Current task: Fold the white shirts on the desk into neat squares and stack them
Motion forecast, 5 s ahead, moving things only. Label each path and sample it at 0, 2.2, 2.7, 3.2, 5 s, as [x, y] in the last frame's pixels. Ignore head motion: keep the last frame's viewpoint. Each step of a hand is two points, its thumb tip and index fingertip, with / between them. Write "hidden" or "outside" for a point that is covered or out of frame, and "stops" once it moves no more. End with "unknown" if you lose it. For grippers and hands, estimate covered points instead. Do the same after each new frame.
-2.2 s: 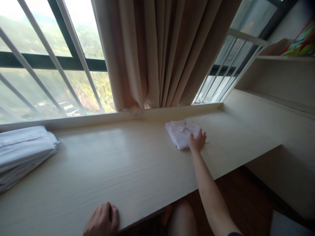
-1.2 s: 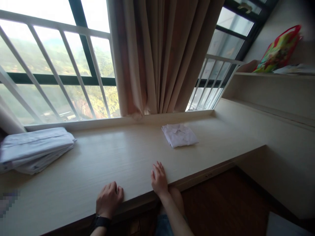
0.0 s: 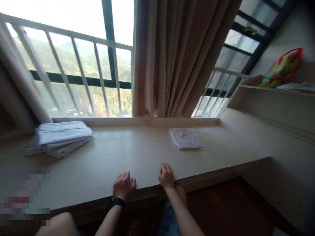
white collared shirt: [64, 132] [74, 133] [122, 113] [136, 116] [125, 147]
left hand: [132, 177]/[131, 179] [71, 118]/[73, 117] [88, 66]/[94, 66] [106, 60]/[112, 61] [139, 152]/[139, 151]
right hand: [163, 170]/[160, 165] [162, 172]/[161, 165] [153, 163]/[153, 160] [174, 112]/[169, 109] [133, 59]/[141, 77]

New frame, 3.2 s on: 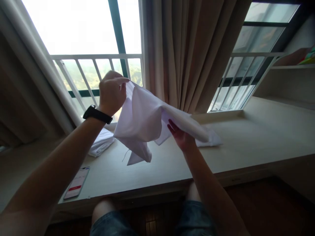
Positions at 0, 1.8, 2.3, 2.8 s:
white collared shirt: [150, 119] [141, 150] [141, 141] [137, 153]
left hand: [126, 83]/[129, 82] [157, 151]/[157, 151] [115, 136]/[113, 137] [124, 124]/[131, 124]
right hand: [186, 116]/[181, 113] [149, 90]/[156, 99] [233, 71]/[234, 72] [151, 168]/[149, 159]

